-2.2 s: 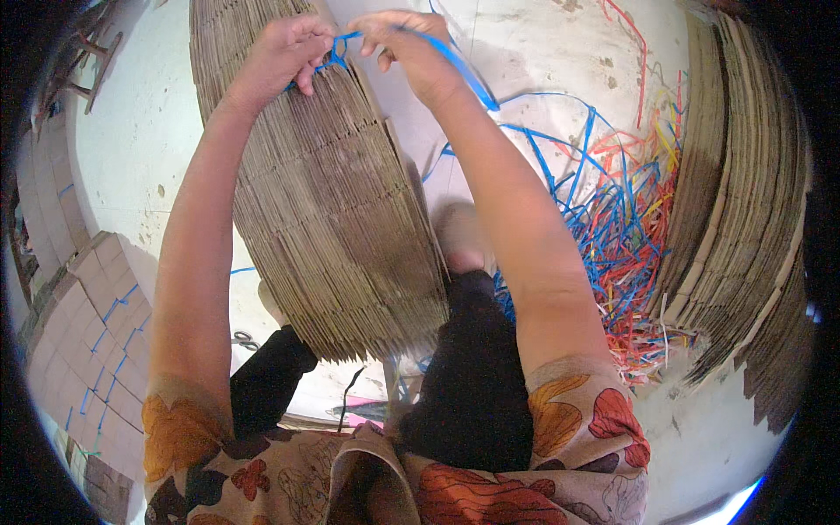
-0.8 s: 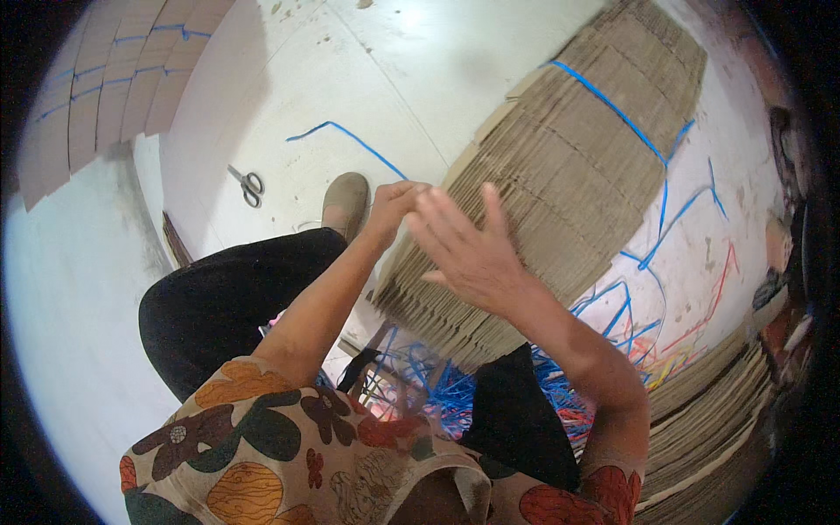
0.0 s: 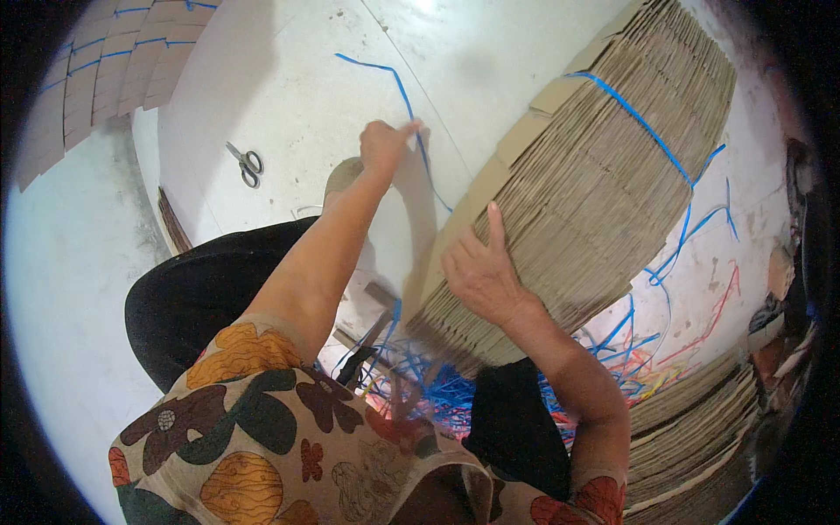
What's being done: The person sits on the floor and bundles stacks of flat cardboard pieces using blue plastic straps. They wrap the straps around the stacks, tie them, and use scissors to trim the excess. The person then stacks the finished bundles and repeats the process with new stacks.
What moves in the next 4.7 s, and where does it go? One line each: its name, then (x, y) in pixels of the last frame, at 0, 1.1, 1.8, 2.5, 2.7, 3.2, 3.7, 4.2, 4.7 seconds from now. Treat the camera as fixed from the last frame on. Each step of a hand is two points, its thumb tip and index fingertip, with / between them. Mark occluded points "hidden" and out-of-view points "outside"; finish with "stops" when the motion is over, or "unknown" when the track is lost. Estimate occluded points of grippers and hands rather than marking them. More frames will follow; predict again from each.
bundle of flat cardboard pieces: (584, 184) (590, 191) (589, 195) (609, 211) stops
blue plastic strap: (413, 121) (427, 111) (479, 86) (615, 263) (576, 238) (614, 284) (629, 290) (679, 325) (596, 244)
left hand: (410, 128)/(396, 143) (435, 112)/(412, 122) (485, 96)/(485, 102) (589, 327)/(617, 320) (586, 318)/(594, 312) (583, 282)/(593, 280) (586, 277)/(591, 277) (600, 270)/(607, 270) (604, 272)/(603, 268)
right hand: (455, 269)/(459, 260) (456, 274)/(459, 267) (456, 281)/(458, 275) (607, 309)/(622, 298) (575, 302)/(591, 281) (590, 256)/(590, 248) (597, 291)/(596, 294) (688, 318)/(691, 307) (595, 292)/(597, 261)

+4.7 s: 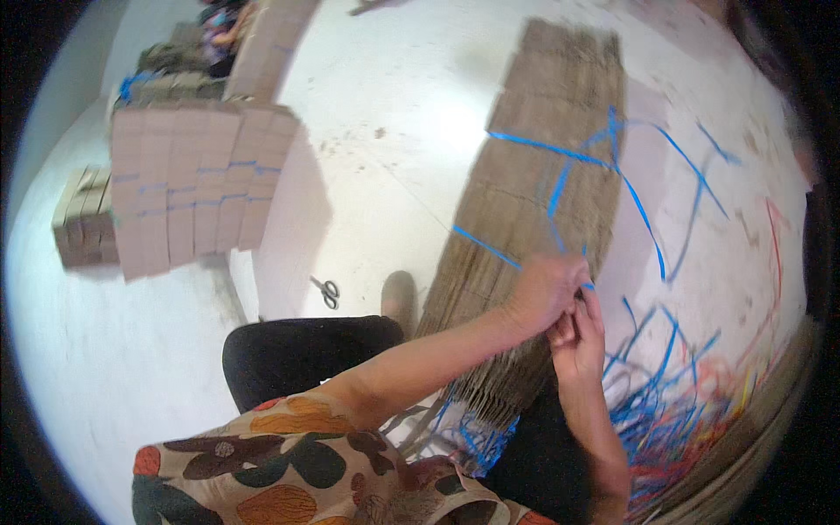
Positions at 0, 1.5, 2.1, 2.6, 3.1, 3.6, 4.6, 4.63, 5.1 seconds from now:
blue plastic strap: (505, 256) (553, 277) (554, 275) (526, 267) (622, 288) (578, 282) (584, 282) (584, 283) (586, 261)
left hand: (575, 284)/(574, 282) (555, 237)/(535, 260) (552, 232)/(534, 256) (637, 304)/(606, 311) (677, 283)/(698, 271) (583, 275)/(596, 270) (579, 277)/(579, 276) (579, 277)/(579, 276) (586, 275)/(594, 274)
right hand: (576, 306)/(576, 280) (602, 278)/(600, 278) (621, 272)/(609, 285) (609, 260)/(595, 268) (598, 284)/(593, 278) (589, 290)/(589, 286) (596, 297)/(590, 291) (595, 298)/(590, 292) (595, 279)/(600, 274)

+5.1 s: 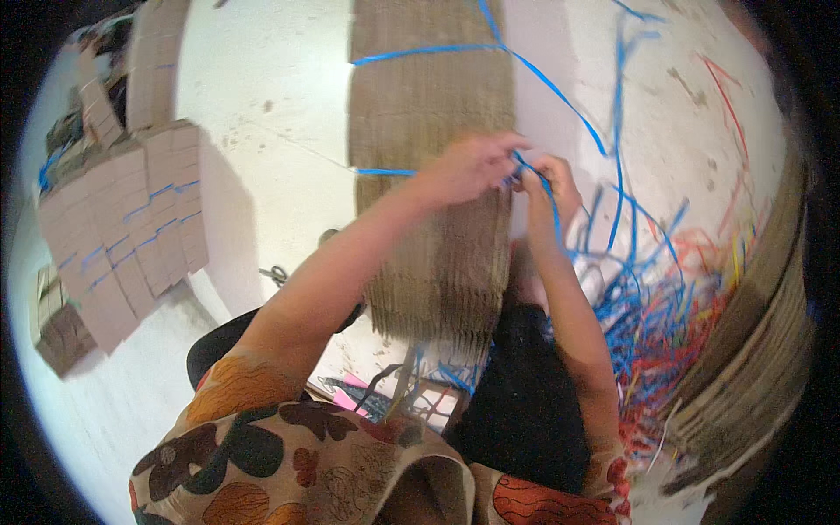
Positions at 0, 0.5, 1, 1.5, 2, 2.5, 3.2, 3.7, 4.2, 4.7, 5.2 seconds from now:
blue plastic strap: (514, 160) (420, 176) (466, 169) (466, 169) (466, 169) (466, 169) (466, 169) (466, 169) (444, 178) (492, 179) (506, 192)
scissors: (276, 276) (276, 276) (276, 276) (276, 276) (289, 262) (361, 141) (550, 174) (541, 113) (608, 255) (558, 267) (542, 233)
left hand: (516, 175)/(525, 172) (516, 194)/(511, 184) (418, 186)/(422, 161) (280, 288)/(282, 294) (307, 264)/(306, 270) (348, 226)/(346, 203) (482, 118)/(475, 105) (459, 187)/(456, 173) (522, 216)/(520, 211) (578, 154)/(568, 152) (631, 174)/(615, 176)
right hand: (529, 177)/(534, 170) (562, 175)/(545, 180) (572, 212)/(550, 215) (628, 220)/(632, 228) (410, 252)/(421, 252) (366, 200)/(383, 138) (537, 173)/(539, 167) (527, 108)/(530, 120) (590, 255)/(599, 240) (537, 282)/(562, 246) (538, 235)/(547, 205)

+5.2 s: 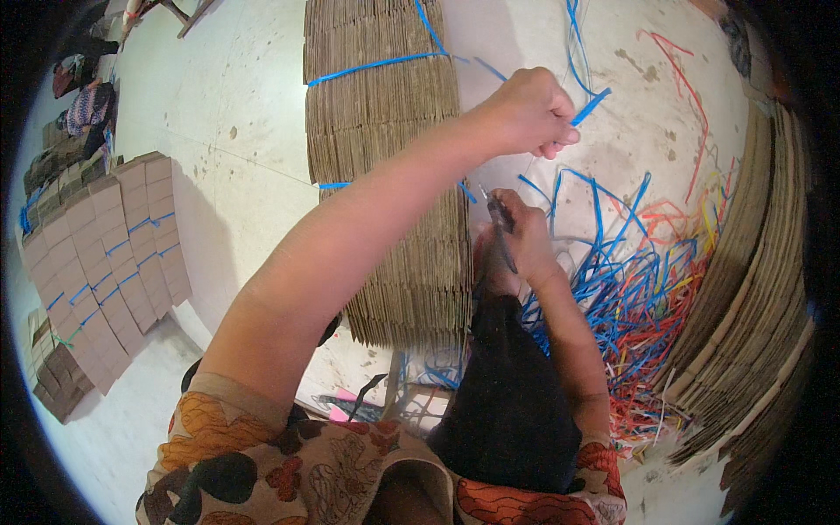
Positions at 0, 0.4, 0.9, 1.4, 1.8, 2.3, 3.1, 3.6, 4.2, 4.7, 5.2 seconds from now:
bundle of flat cardboard pieces: (385, 138) (385, 138) (389, 128) (68, 199) (48, 319) (54, 330) (68, 329) (67, 321) (47, 302) (45, 277) (45, 277)
blue plastic strap: (462, 188) (419, 176) (419, 176) (419, 176) (419, 176) (419, 176) (419, 176) (419, 176) hidden hidden hidden
scissors: (497, 220) (559, 221) hidden hidden hidden hidden hidden hidden hidden hidden (600, 221)
left hand: (575, 145)/(559, 150) (390, 143)/(361, 108) (340, 154)/(321, 139) (44, 304)/(42, 277) (40, 363)/(35, 350) (43, 356)/(45, 350) (46, 328)/(50, 318) (51, 326)/(51, 316) (34, 319)/(26, 315) (123, 327)/(126, 308) (105, 260)/(111, 228)
right hand: (496, 223)/(500, 193) (563, 224)/(568, 220) (455, 90)/(450, 91) (79, 169)/(107, 159) (46, 330)/(57, 327) (53, 333)/(63, 351) (54, 334)/(65, 337) (59, 344)/(67, 341) (144, 331)/(153, 322) (322, 432)/(324, 427) (407, 424)/(409, 413)

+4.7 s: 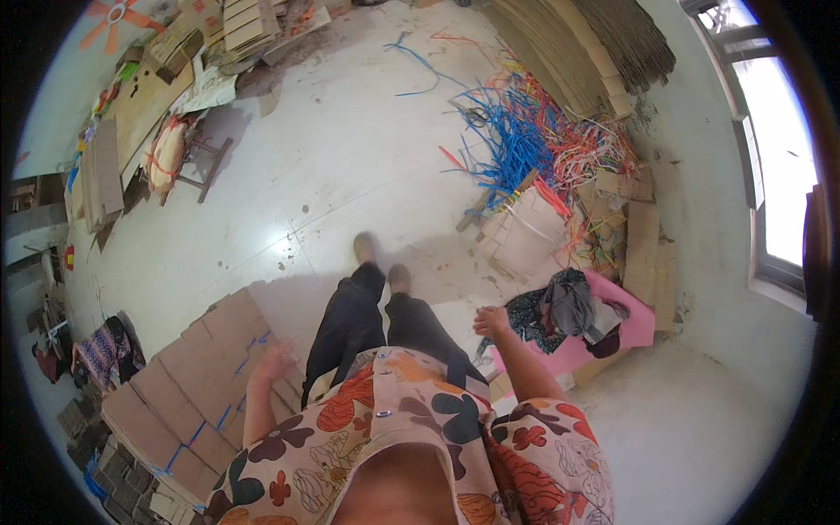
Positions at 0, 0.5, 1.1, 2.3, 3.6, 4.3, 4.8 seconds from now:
blue strap offcut: (430, 81) (430, 81) (430, 81) (430, 81) (500, 64) (493, 107) (441, 209)
red plastic strap: (470, 43) (470, 43) (470, 43) (470, 43) (515, 52) (465, 32) (473, 25)
left hand: (291, 359)/(287, 342) (293, 233)/(290, 216) (408, 211)/(402, 201) (415, 154)/(410, 149) (483, 39)/(486, 32) (488, 102)/(486, 109) (405, 193)/(404, 189)
right hand: (477, 309)/(476, 310) (491, 215)/(487, 215) (515, 140)/(515, 140) (504, 67)/(506, 69) (544, 46)/(536, 44) outside (499, 1)/(489, 5)

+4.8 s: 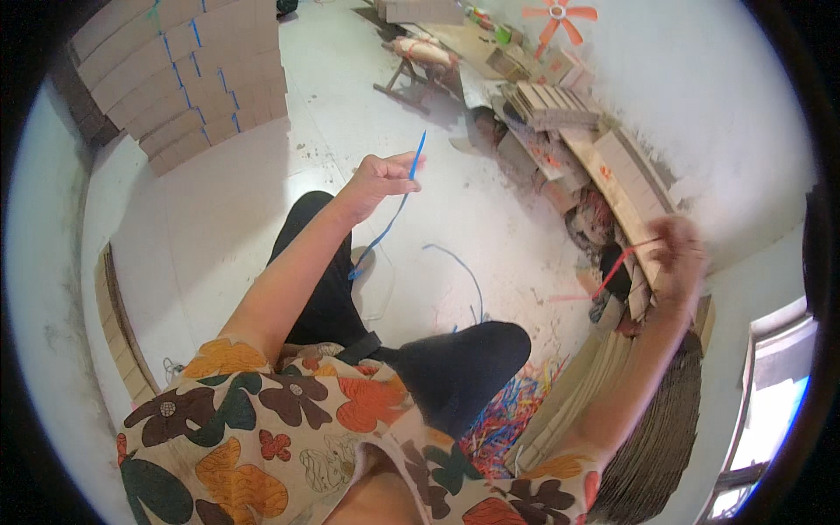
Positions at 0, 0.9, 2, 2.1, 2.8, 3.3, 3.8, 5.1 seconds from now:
blue strap offcut: (400, 207) (428, 156) (374, 211) (381, 215) (392, 241) (454, 196) (409, 246) (370, 239)
red plastic strap: (617, 265) (437, 213) (459, 186) (458, 181) (466, 183) (478, 210) (465, 184) (471, 221)
left hand: (413, 185)/(416, 186) (432, 155)/(437, 157) (423, 160)/(423, 161) (433, 168)/(433, 170) (451, 199)/(450, 204) (446, 192)/(447, 194) (440, 176)/(444, 183) (414, 201)/(421, 204)
right hand: (675, 219)/(665, 216) (470, 151)/(464, 142) (475, 200)/(474, 195) (464, 184)/(467, 175) (465, 175)/(462, 183) (483, 180)/(491, 189) (467, 178)/(461, 206) (491, 213)/(513, 245)

